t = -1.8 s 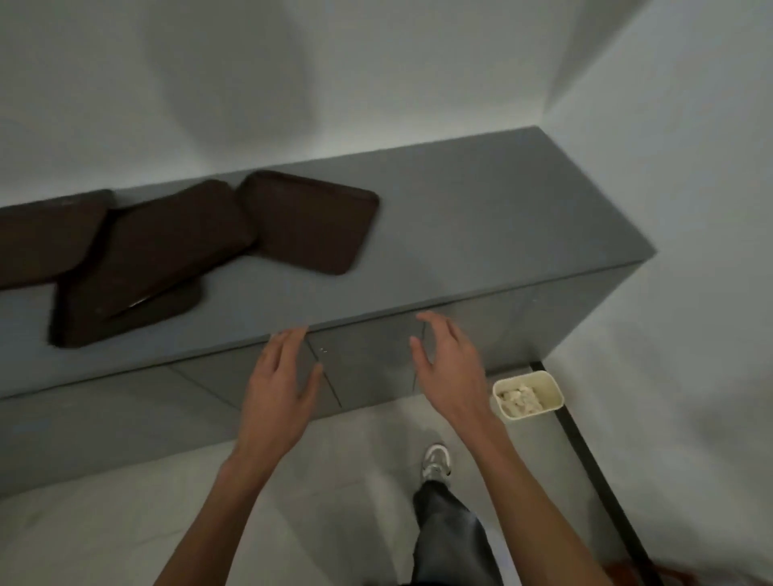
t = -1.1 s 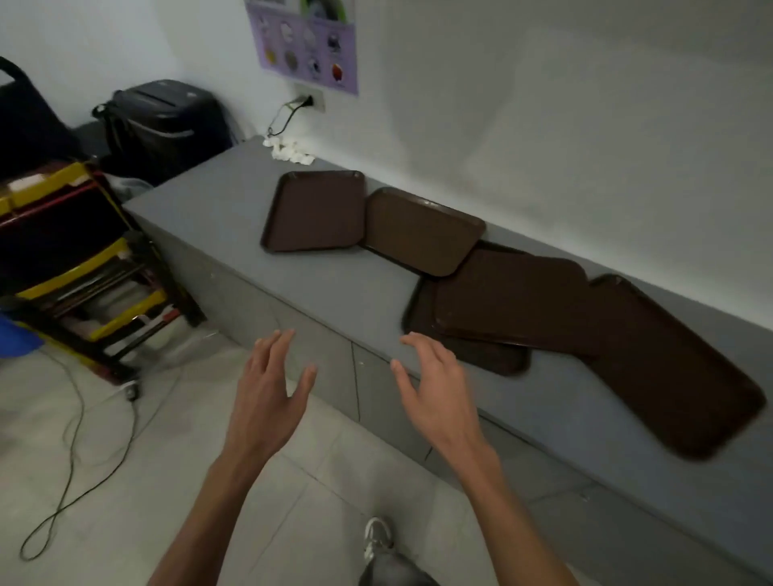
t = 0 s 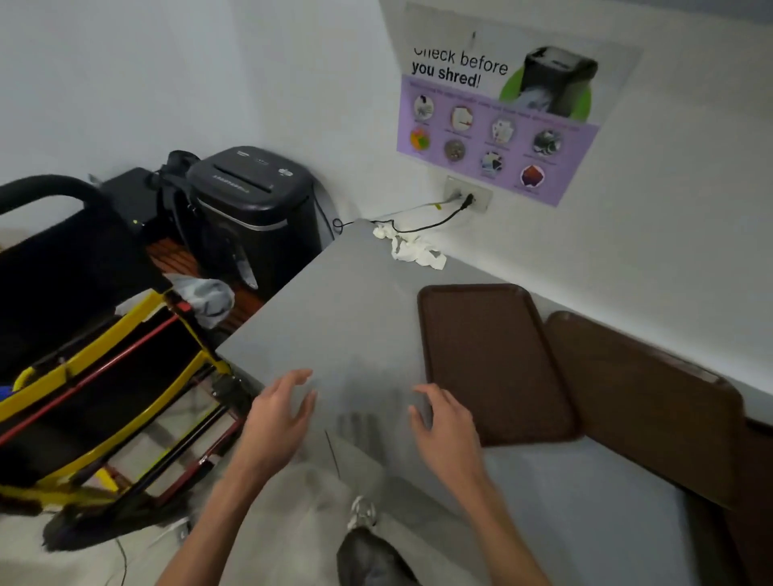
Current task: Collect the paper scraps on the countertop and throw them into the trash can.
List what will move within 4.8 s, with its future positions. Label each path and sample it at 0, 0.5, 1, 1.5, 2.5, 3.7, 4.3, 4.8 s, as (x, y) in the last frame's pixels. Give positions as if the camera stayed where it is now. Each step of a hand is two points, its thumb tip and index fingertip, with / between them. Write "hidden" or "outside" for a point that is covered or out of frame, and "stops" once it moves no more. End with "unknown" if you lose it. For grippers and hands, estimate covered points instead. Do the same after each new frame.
crumpled white paper scrap: hidden (399, 237) (370, 245) (323, 210) (301, 253) outside outside hidden
small white paper scrap: hidden hidden (358, 261) (341, 233) (359, 321) outside hidden hidden
long white paper scrap: hidden hidden (391, 268) (354, 292) stops
left hand: (313, 396)/(309, 377) (303, 294)/(305, 283) (289, 256)/(296, 250) (324, 233)/(336, 241) (302, 266)/(305, 263) outside outside outside
right hand: (412, 408)/(414, 391) (374, 277)/(382, 263) (359, 273)/(360, 277) (333, 234)/(341, 228) (364, 327)/(362, 324) outside unknown

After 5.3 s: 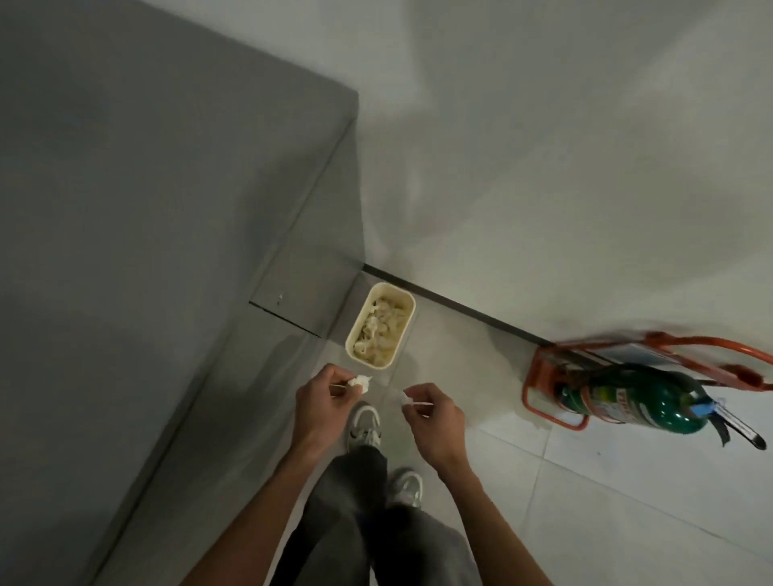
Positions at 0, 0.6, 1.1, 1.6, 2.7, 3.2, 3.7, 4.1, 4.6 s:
left hand: (362, 391)/(354, 385) (381, 355)/(383, 349) (357, 372)/(345, 348) outside unknown
right hand: (405, 407)/(404, 397) (390, 329)/(381, 310) (389, 352)/(386, 332) outside unknown

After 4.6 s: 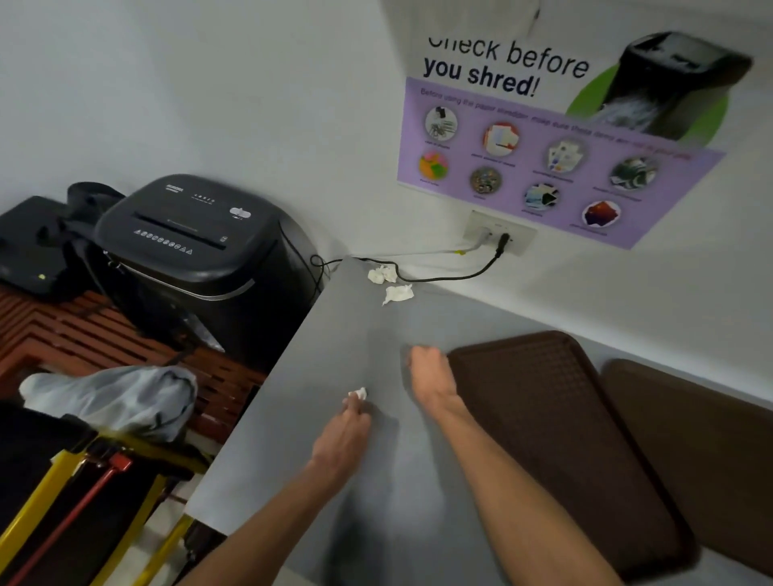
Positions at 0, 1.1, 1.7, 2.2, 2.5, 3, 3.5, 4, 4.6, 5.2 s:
long white paper scrap: (359, 394) outside outside outside outside outside hidden hidden hidden hidden
left hand: (348, 429)/(353, 418) outside outside outside outside outside outside outside unknown
right hand: (423, 364)/(416, 363) outside unknown

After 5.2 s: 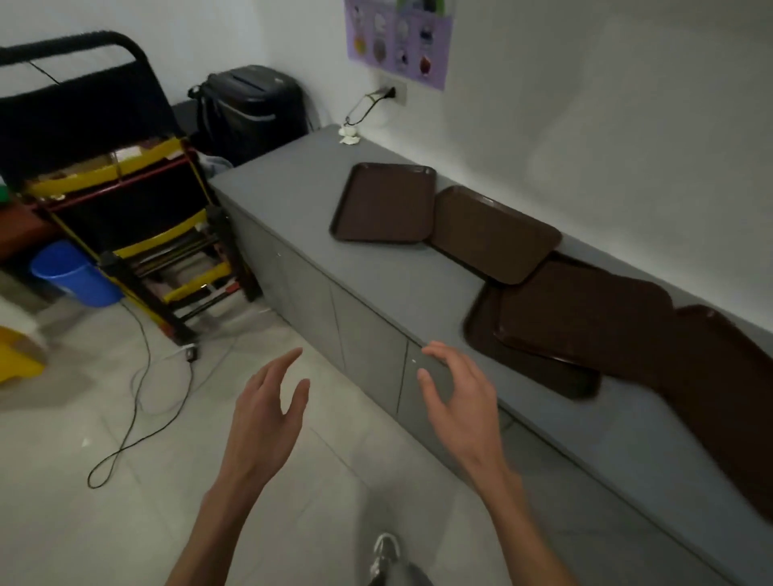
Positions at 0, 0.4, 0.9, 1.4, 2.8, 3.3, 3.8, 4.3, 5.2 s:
torn white paper scrap: (350, 140) (350, 140) (350, 140) (350, 140) (329, 145) (336, 175) (385, 263) (519, 452) outside
crumpled white paper scrap: (348, 131) (348, 131) (348, 131) (348, 131) (337, 148) (318, 161) (373, 205) (543, 346) outside
left hand: (306, 384)/(301, 350) (225, 266)/(225, 252) (233, 168)/(238, 160) (260, 130)/(266, 127) (328, 143)/(334, 146) (312, 157)/(316, 154) (363, 200)/(371, 196) (529, 339)/(548, 341) outside
right hand: (424, 373)/(425, 353) (322, 244)/(320, 232) (296, 182)/(300, 174) (317, 135)/(325, 129) (322, 141)/(322, 131) (327, 168)/(330, 160) (375, 254)/(381, 242) (514, 440)/(530, 430) outside

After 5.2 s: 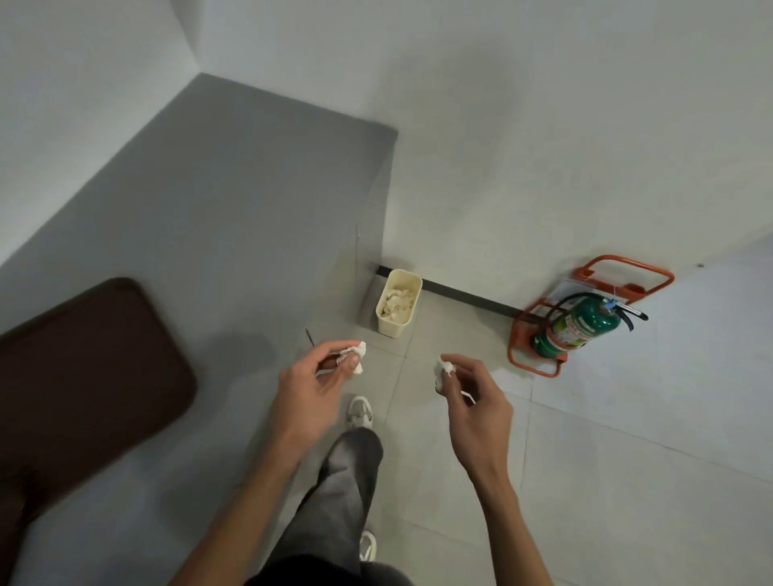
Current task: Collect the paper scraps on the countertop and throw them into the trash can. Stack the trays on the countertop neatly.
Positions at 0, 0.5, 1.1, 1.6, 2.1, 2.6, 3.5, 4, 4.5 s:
torn white paper scrap: (444, 372) (447, 258) (411, 275) hidden hidden hidden hidden hidden hidden
crumpled white paper scrap: (354, 356) (409, 245) (401, 278) hidden hidden hidden hidden hidden hidden
left hand: (355, 359)/(359, 346) (405, 259)/(405, 262) (401, 290)/(400, 290) (405, 304)/(398, 301) (396, 278)/(381, 269) (389, 363)/(368, 348) outside outside outside
right hand: (445, 374)/(444, 361) (449, 267)/(448, 266) (411, 280)/(406, 279) (411, 291)/(399, 282) (415, 255)/(409, 248) (417, 293)/(402, 282) (34, 569)/(8, 572) outside outside

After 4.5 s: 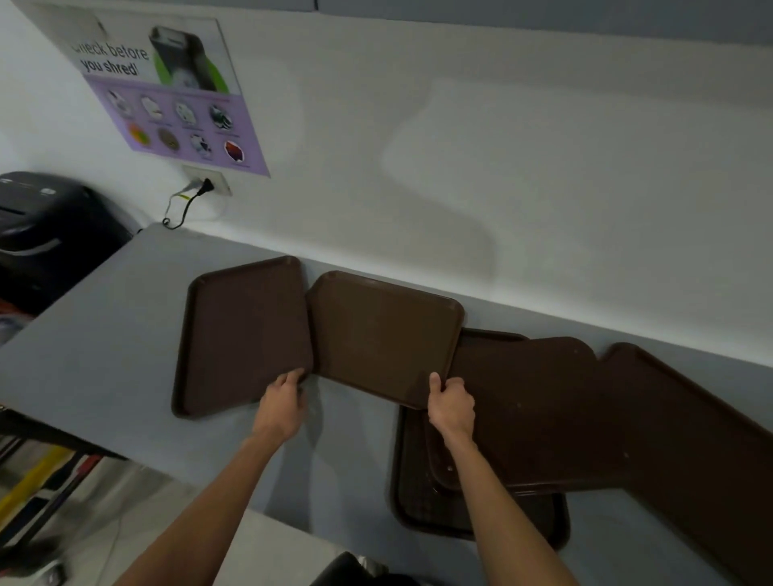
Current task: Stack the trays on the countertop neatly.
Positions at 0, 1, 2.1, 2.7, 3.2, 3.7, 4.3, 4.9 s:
lighter brown tray: (384, 337) (486, 295) (236, 315) (244, 350) (284, 363) (303, 366) stops
dark brown tray: (529, 414) (529, 414) (529, 414) (529, 414) (529, 414) (529, 414) (514, 413) (532, 411)
left hand: (300, 394)/(299, 373) (326, 378)/(309, 352) (155, 334)/(157, 322) (174, 375)/(176, 350) (211, 381)/(218, 348) (250, 374)/(246, 342) (417, 383)/(420, 353) (472, 419)/(446, 377)
right hand: (437, 375)/(443, 387) (612, 325)/(610, 299) (308, 325)/(315, 322) (307, 374)/(305, 334) (339, 407)/(358, 370) (353, 400)/(377, 370) (531, 466)/(563, 496) (544, 433)/(544, 431)

